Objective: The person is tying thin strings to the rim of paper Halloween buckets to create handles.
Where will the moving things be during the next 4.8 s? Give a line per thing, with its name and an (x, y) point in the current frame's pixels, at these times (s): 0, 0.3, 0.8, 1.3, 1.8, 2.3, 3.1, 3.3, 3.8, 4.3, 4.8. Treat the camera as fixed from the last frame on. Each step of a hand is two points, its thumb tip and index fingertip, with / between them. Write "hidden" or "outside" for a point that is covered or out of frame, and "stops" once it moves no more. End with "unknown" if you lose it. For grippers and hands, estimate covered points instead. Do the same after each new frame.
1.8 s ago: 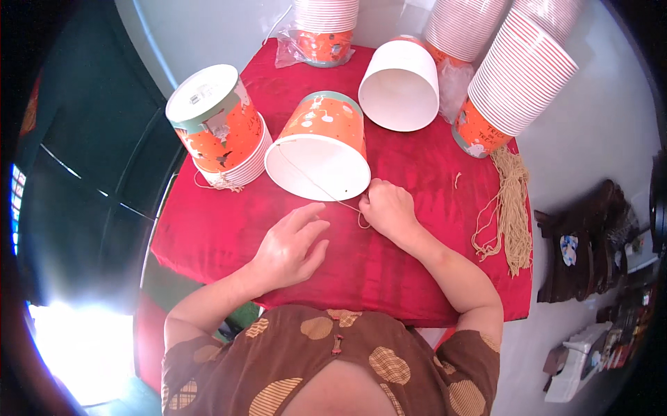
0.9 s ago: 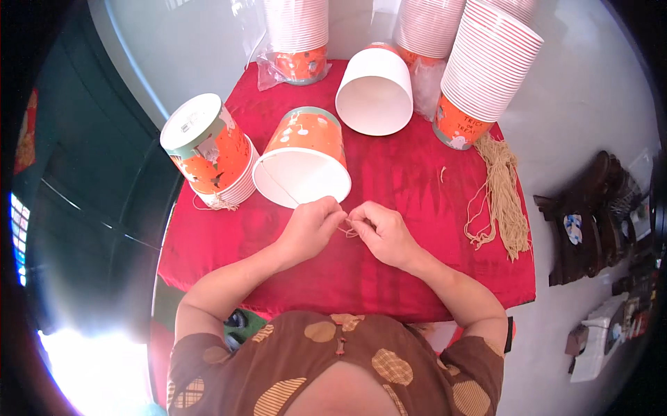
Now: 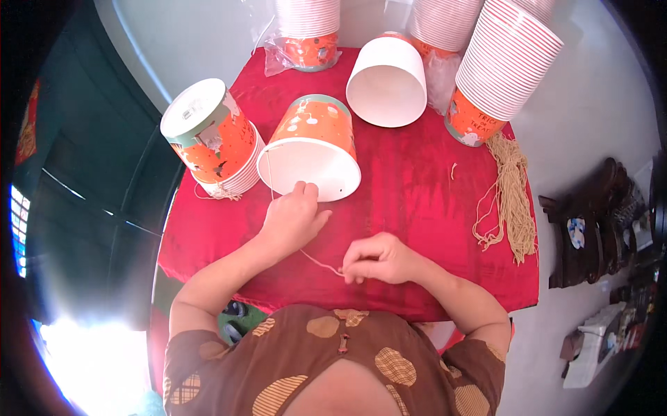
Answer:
orange Halloween paper bucket: (311, 147) (309, 146) (324, 153) (327, 156) (328, 158) (329, 160) (336, 163) (334, 162) (310, 154) (315, 142) (317, 121)
thin tan string: (310, 257) (328, 236) (342, 234) (352, 234) (353, 233) (354, 233) (303, 209) (355, 231) (326, 230) (329, 221) (328, 195)
left hand: (325, 212)/(313, 201) (329, 205)/(321, 196) (333, 216)/(335, 210) (340, 222)/(341, 215) unknown
right hand: (349, 273)/(348, 276) (361, 224)/(359, 230) (363, 216)/(364, 221) (361, 222)/(369, 227) (358, 225)/(368, 227) (358, 226)/(366, 228) (368, 220)/(373, 221) (373, 212)/(379, 219) (356, 185)/(357, 191) (356, 175)/(351, 177) (347, 157)/(347, 165)

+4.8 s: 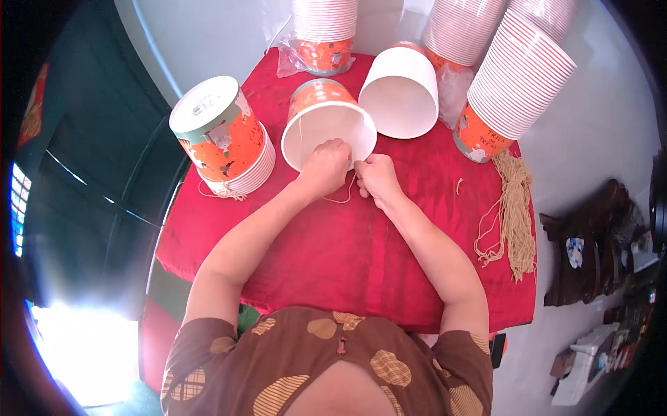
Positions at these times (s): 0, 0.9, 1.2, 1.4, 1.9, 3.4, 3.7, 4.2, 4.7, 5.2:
thin tan string: (333, 201) (343, 202) (304, 162) (343, 202) (340, 204) (342, 194) (343, 179) (341, 180) stops
left hand: (345, 162)/(344, 160) (343, 177)/(340, 177) (342, 184)/(340, 182) (340, 182)/(338, 182) (336, 179)/(336, 182) (341, 188)/(343, 185) (342, 185)/(343, 187) (338, 176)/(337, 182) stops
right hand: (355, 164)/(354, 171) (352, 188)/(362, 190) (355, 191)/(362, 189) (357, 188)/(360, 186) (353, 187)/(352, 192) (347, 182)/(349, 191) (347, 183)/(346, 192) (346, 186)/(344, 193) (344, 187)/(342, 194) (349, 187)/(347, 194)

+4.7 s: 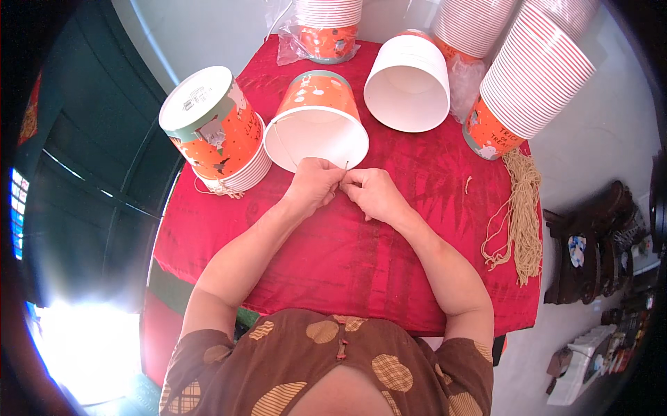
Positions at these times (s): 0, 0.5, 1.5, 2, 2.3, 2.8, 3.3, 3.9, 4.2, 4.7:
right hand: (347, 184)/(344, 192) (352, 184)/(350, 191) (350, 181)/(349, 191) (363, 169)/(361, 179) (345, 181)/(341, 190) stops

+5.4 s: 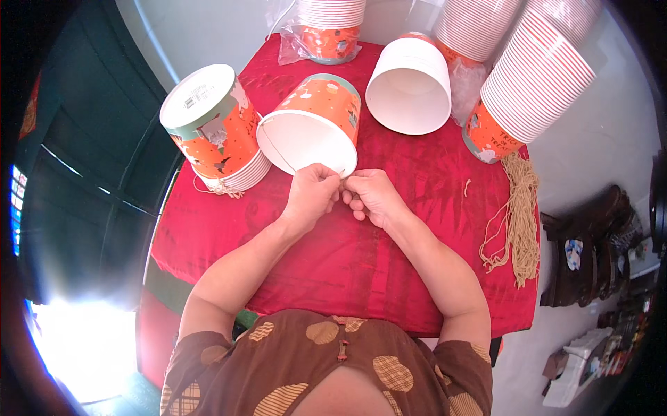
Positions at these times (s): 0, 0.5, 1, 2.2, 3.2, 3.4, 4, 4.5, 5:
orange Halloween paper bucket: (311, 125) (311, 125) (310, 125) (311, 125) (322, 132) (324, 132) (327, 126) (307, 125) (308, 124)
thin tan string: (342, 180) (338, 182) (336, 184) (337, 178) (335, 192) (337, 188) stops
right hand: (344, 183)/(343, 188) (341, 182)/(342, 189) (341, 183)/(341, 189) (339, 187)/(337, 200) (332, 213)/(338, 214) (334, 210)/(337, 209) (351, 192)/(349, 190) (347, 197)/(347, 196) (347, 196)/(348, 196)

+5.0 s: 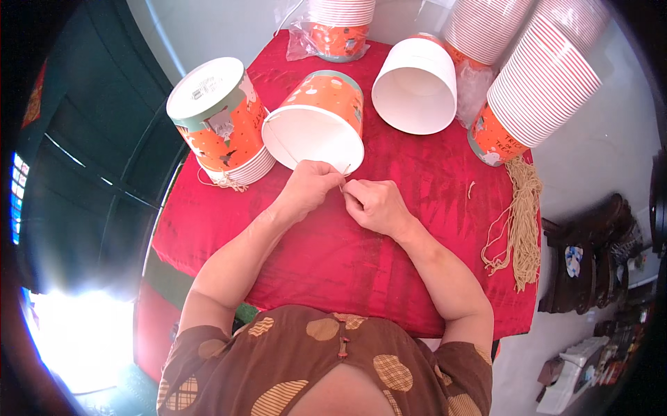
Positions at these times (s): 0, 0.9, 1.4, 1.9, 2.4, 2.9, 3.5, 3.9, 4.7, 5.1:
thin tan string: (343, 183) (346, 180) (343, 176) (344, 182) (343, 184) (344, 182) (342, 183) (338, 198) stops
left hand: (339, 178)/(340, 186) (343, 180)/(341, 191) (334, 176)/(332, 186) (336, 184)/(333, 192) (338, 187)/(335, 195) (339, 189)/(338, 197) (340, 194)/(338, 198) (331, 184)/(332, 190) (339, 184)/(338, 188) (338, 184)/(337, 188)
right hand: (352, 193)/(353, 193) (352, 187)/(356, 188) (356, 181)/(350, 188) (353, 183)/(348, 188) (349, 184)/(342, 193) (353, 183)/(347, 191) (345, 186)/(347, 191) (344, 183)/(349, 191) (347, 185)/(349, 191) (350, 190)/(349, 197)

